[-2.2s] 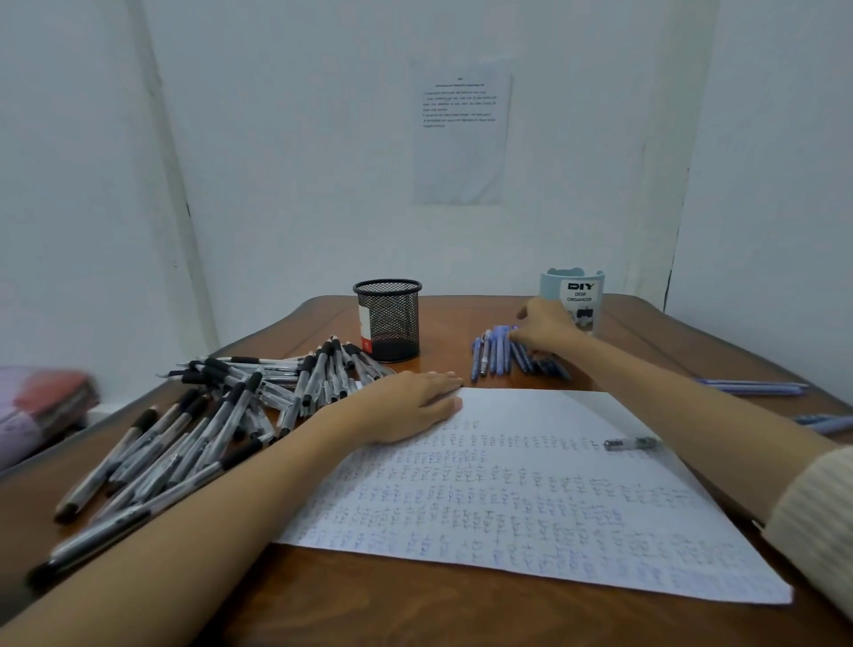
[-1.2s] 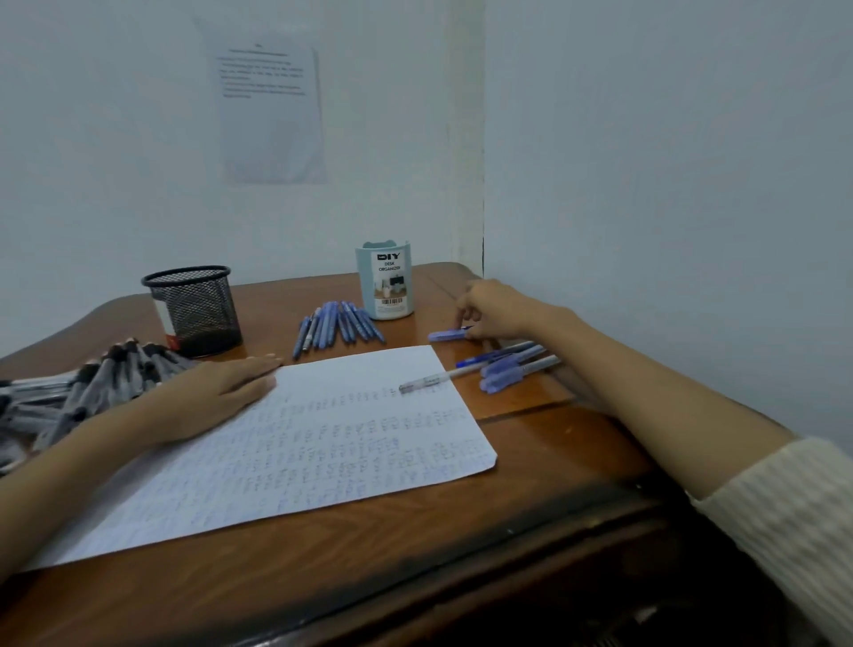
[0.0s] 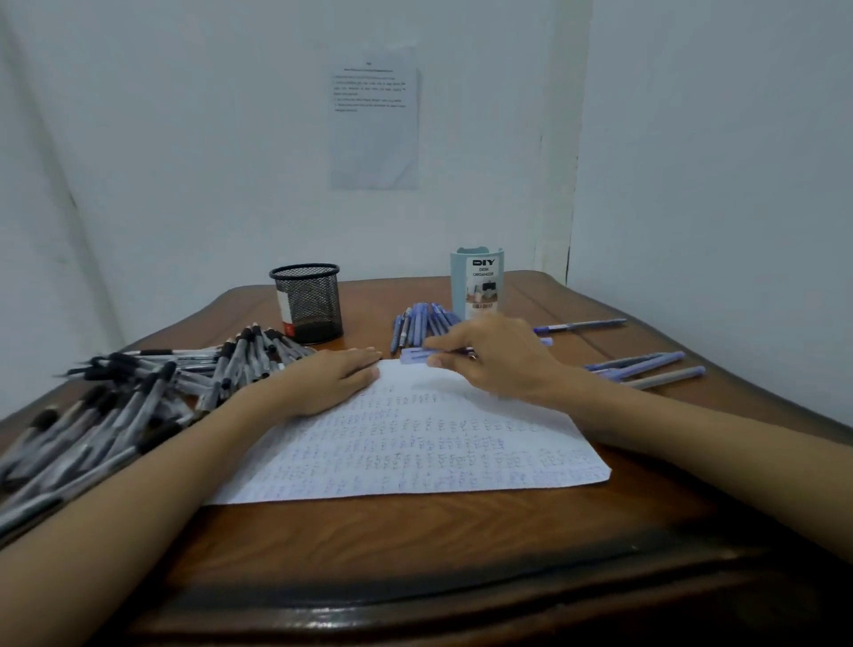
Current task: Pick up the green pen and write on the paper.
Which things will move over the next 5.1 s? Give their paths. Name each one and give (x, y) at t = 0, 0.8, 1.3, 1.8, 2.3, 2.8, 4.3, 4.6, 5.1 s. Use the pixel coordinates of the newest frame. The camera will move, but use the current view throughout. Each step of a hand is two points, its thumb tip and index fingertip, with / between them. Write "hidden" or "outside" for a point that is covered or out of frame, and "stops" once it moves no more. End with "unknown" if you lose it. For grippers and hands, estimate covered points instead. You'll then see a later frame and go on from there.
light blue translucent pen: (477, 350) (526, 362) (502, 274) (432, 345) (432, 343) (434, 342) (453, 327) (512, 287) (494, 288)
light blue pen cap: (417, 356) (453, 370) (420, 376) (420, 376) (420, 376) (420, 376) (420, 376) (436, 372) (426, 352)
left hand: (379, 369)/(386, 349) (380, 370)/(384, 351) (379, 370)/(384, 351) (379, 371)/(383, 358) (380, 371)/(384, 353) (379, 370)/(384, 352) (380, 369)/(388, 352) (436, 364)/(446, 344) (431, 360)/(437, 348)
right hand: (425, 352)/(413, 329) (486, 364)/(471, 361) (487, 298)/(465, 278) (371, 381)/(402, 384) (385, 368)/(419, 381) (391, 367)/(419, 378) (414, 352)/(432, 366) (468, 302)/(486, 316) (437, 300)/(466, 322)

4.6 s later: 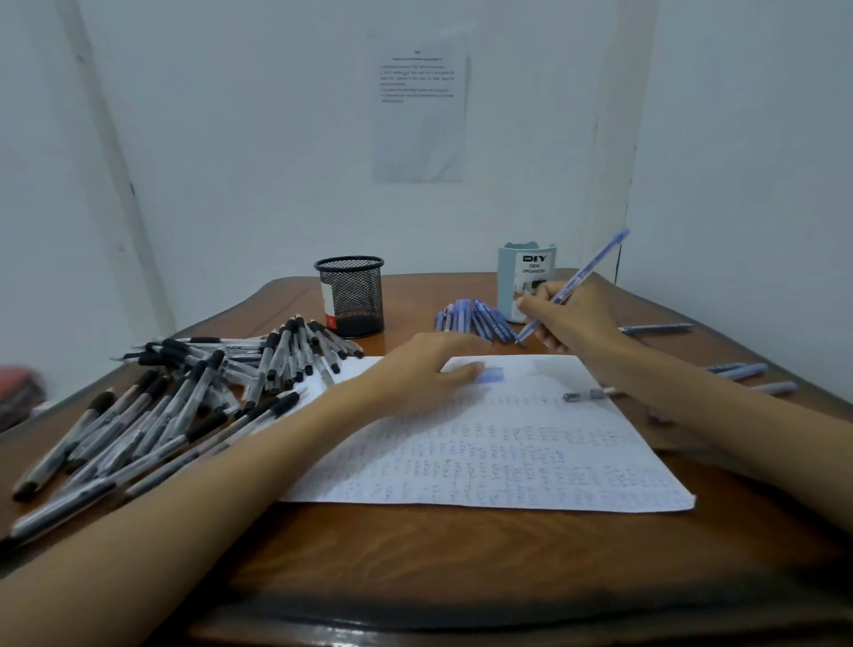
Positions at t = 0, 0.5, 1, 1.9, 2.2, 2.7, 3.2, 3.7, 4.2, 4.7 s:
light blue translucent pen: (572, 285) (553, 287) (549, 296) (533, 328) (531, 337) (488, 294) (467, 321) (491, 322) hidden hidden
light blue pen cap: (488, 375) (479, 353) (484, 352) (467, 356) (468, 362) (435, 310) hidden hidden hidden hidden
blue pen with dark barrel: (646, 328) (646, 328) (646, 328) (646, 328) (646, 328) (646, 328) (646, 328) (646, 328) (625, 333) (603, 305)
left hand: (484, 365)/(494, 344) (480, 360)/(487, 348) (487, 361)/(494, 347) (473, 356)/(484, 345) (472, 362)/(484, 346) (428, 325)/(438, 308) (420, 360)/(425, 354) (431, 361)/(437, 348) (429, 364)/(439, 350) (438, 364)/(437, 350)
right hand: (520, 301)/(540, 316) (488, 297)/(520, 322) (486, 307)/(512, 328) (492, 308)/(516, 362) (487, 314)/(506, 361) (504, 264)/(488, 288) (459, 298)/(469, 303) (488, 295)/(488, 296) (623, 324)/(602, 317) (612, 297)/(567, 272)

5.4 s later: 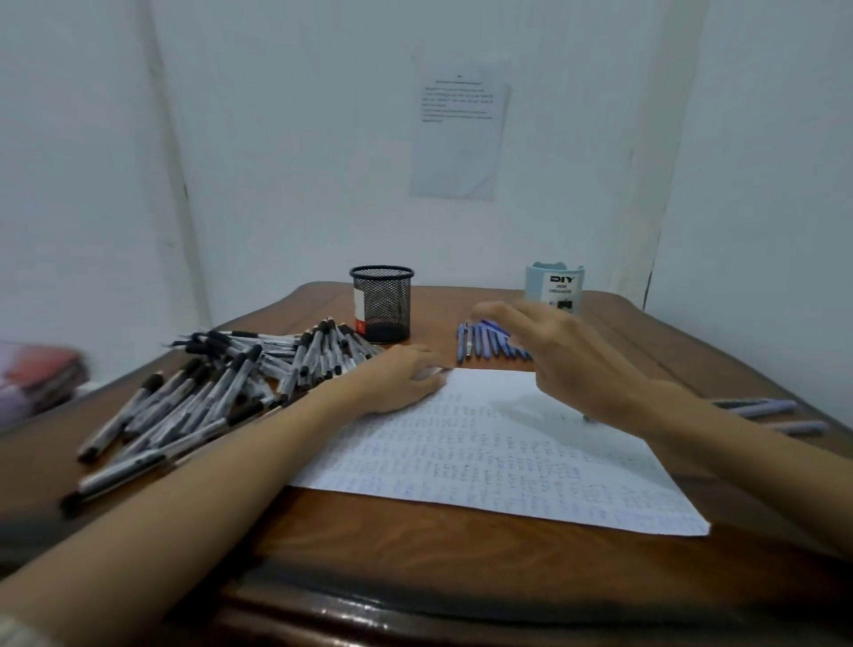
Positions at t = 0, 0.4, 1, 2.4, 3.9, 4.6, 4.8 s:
blue pen with dark barrel: (509, 334) (521, 310) (531, 342) (528, 357) (548, 336) (545, 365) (545, 378)
right hand: (536, 357)/(478, 314) (488, 320)/(501, 305) (517, 312)/(483, 358) (477, 380)/(509, 392) (490, 350)/(512, 363) (526, 323)/(522, 287) (522, 329)/(499, 312)

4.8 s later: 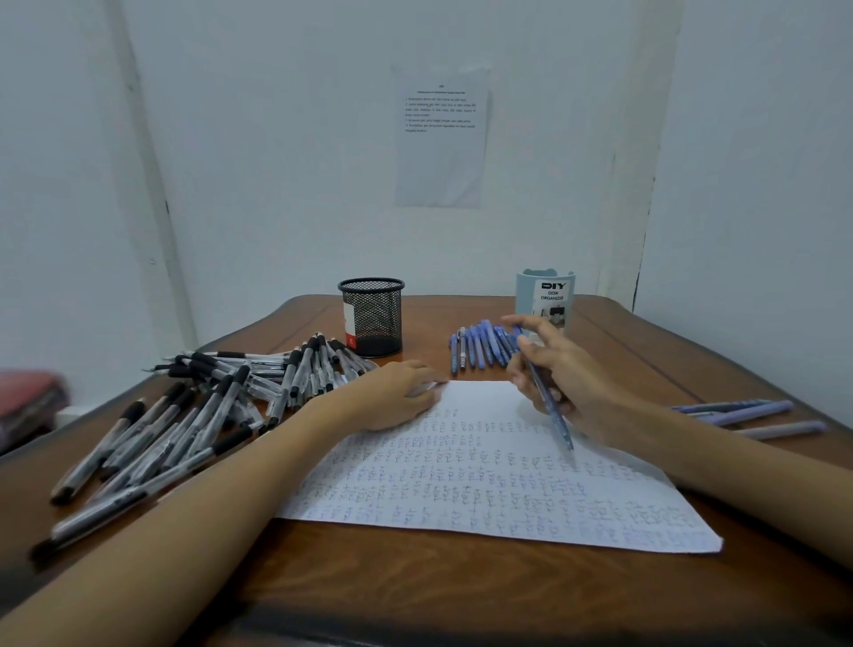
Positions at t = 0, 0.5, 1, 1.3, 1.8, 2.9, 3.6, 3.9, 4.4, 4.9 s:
blue pen with dark barrel: (545, 392) (537, 373) (496, 334) (505, 347) hidden hidden hidden hidden hidden hidden
white and silver pen: (621, 426) (621, 426) (621, 426) (621, 426) (621, 426) (522, 351) (510, 367) (511, 363) stops
left hand: (443, 389)/(452, 375) (444, 389)/(452, 375) (443, 387)/(446, 382) (445, 385)/(441, 387) (449, 384)/(456, 373) (442, 390)/(450, 381) (443, 390)/(440, 396) (442, 391)/(445, 388) stops
right hand: (517, 339)/(492, 323) (501, 359)/(487, 335) (485, 327)/(497, 320) (480, 325)/(483, 318) (558, 375)/(561, 376) (493, 326)/(480, 361) (445, 390)/(493, 409) (456, 393)/(495, 409) (449, 390)/(490, 407) (458, 387)/(494, 406)

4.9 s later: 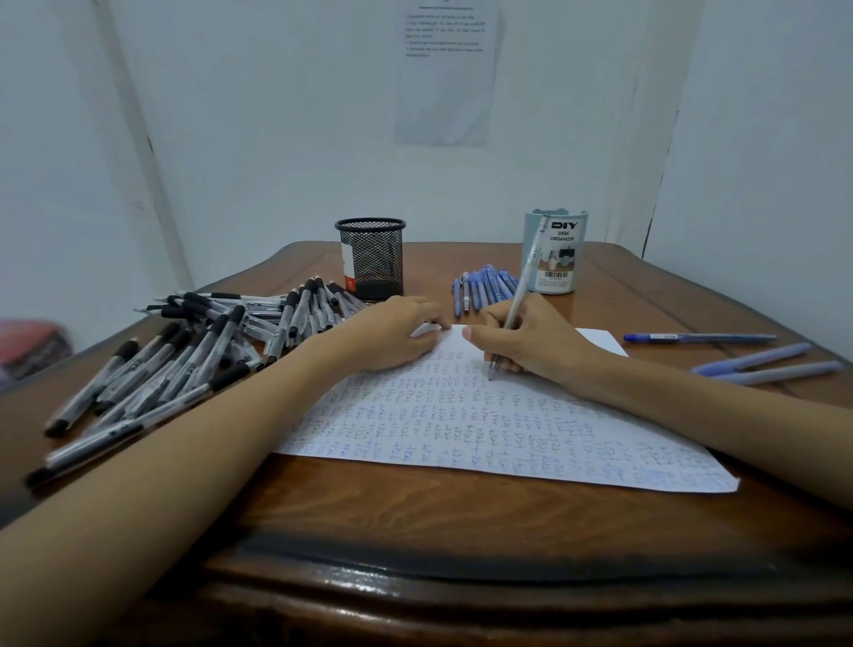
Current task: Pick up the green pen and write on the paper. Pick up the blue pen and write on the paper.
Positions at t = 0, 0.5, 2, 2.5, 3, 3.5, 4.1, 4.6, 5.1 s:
white and silver pen: (520, 293) (518, 290) outside outside hidden hidden hidden hidden hidden
blue pen with dark barrel: (700, 337) (700, 337) (700, 337) (700, 337) (700, 337) (700, 337) (723, 340) (672, 307) (633, 245)
left hand: (446, 330)/(451, 326) (445, 329)/(451, 326) outside outside outside outside/(22, 324) (501, 342)/(513, 330) (495, 336)/(511, 330) (481, 332)/(494, 328)
right hand: (462, 326)/(500, 345) (472, 328)/(503, 340) outside outside outside (158, 269)/(132, 274) (644, 348)/(627, 331) (588, 312)/(587, 317) (550, 255)/(591, 275)

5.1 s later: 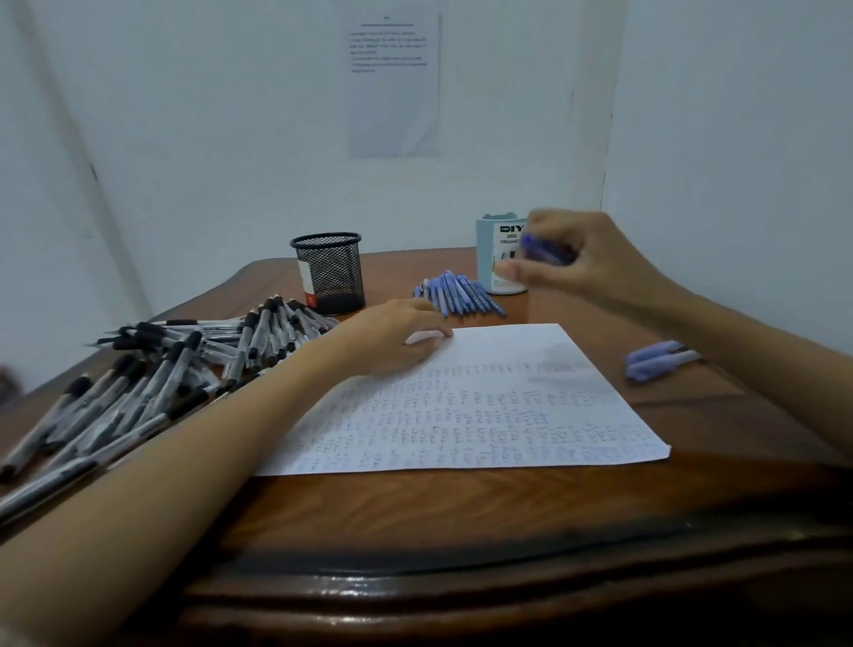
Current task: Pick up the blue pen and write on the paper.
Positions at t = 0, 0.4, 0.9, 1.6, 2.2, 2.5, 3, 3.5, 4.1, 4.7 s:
blue pen with dark barrel: (546, 251) (519, 254) (498, 291) (479, 309) (480, 305) (482, 305) (483, 300) (501, 287) (514, 321) (512, 325)
left hand: (439, 338)/(453, 332) (413, 331)/(434, 325) (418, 333)/(437, 323) (438, 336)/(452, 332) (439, 333)/(452, 328) stops
right hand: (489, 262)/(529, 277) (522, 175)/(494, 251) (446, 301)/(444, 314) (429, 343)/(467, 355) (433, 338)/(472, 350) (440, 339)/(471, 349) (440, 336)/(472, 347) (445, 286)/(470, 329) (505, 289)/(478, 304) (483, 285)/(465, 308)

